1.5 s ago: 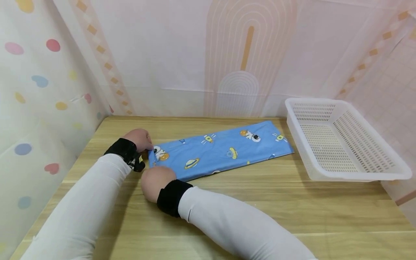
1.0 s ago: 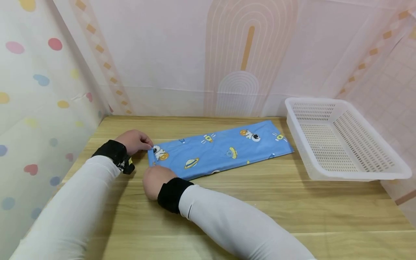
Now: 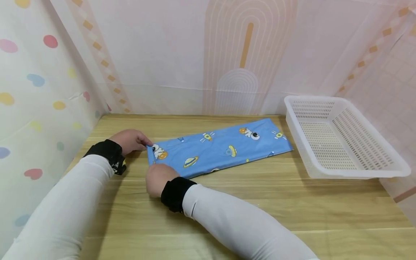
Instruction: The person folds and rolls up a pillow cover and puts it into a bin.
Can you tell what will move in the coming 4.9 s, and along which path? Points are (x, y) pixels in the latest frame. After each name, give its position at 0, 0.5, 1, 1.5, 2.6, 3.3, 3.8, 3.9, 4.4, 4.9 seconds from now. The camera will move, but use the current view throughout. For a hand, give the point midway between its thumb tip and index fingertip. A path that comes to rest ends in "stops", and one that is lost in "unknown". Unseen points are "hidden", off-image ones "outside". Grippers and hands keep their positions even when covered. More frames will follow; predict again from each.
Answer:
left hand: (142, 147) (143, 146) (146, 146) (147, 146) (147, 149) (147, 148) (149, 147) stops
right hand: (145, 185) (149, 183) (150, 176) (154, 183) (156, 183) (163, 181) (166, 179) (167, 179) (167, 181) (163, 184)

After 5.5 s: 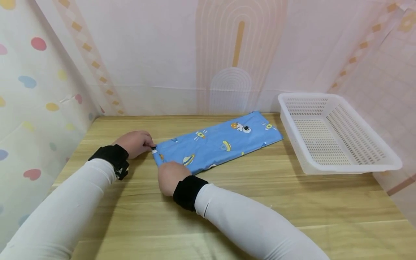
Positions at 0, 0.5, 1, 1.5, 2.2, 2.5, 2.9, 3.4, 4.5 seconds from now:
left hand: (145, 149) (146, 147) (147, 147) (149, 147) (147, 151) (148, 152) (148, 150) (150, 147) (154, 147)
right hand: (158, 182) (160, 182) (162, 182) (163, 183) (161, 177) (160, 182) (161, 183) (163, 179) (164, 174)

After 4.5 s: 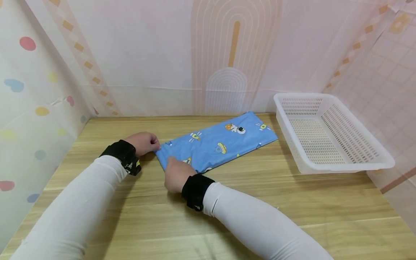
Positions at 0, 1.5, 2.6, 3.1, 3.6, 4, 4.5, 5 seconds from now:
right hand: (161, 176) (165, 181) (167, 176) (168, 174) (168, 180) (169, 180) (170, 180) (169, 175)

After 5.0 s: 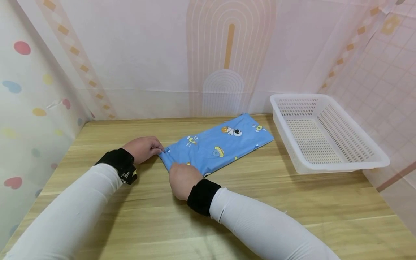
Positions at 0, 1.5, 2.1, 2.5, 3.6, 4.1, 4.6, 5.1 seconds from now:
right hand: (167, 178) (167, 181) (169, 178) (170, 179) (175, 182) stops

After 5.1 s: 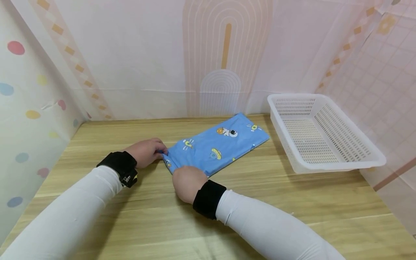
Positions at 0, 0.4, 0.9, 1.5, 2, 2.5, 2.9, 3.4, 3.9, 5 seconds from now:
left hand: (156, 155) (158, 154) (159, 153) (162, 152) (162, 154) (160, 158) (161, 159) (160, 160) (163, 156) (165, 154)
right hand: (172, 184) (173, 183) (177, 184) (180, 177) (181, 178) (179, 188) (180, 188) (183, 186) (184, 184) (188, 185)

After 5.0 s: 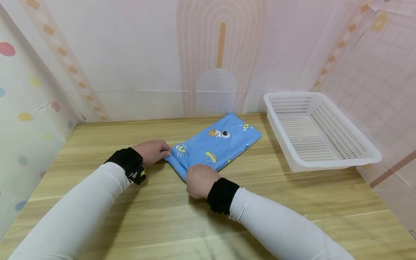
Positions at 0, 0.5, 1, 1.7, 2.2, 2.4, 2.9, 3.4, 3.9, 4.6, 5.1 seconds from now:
right hand: (184, 187) (185, 183) (183, 178) (185, 186) (185, 184) (186, 184) (189, 183) (192, 180) (195, 179) (191, 174) (192, 178)

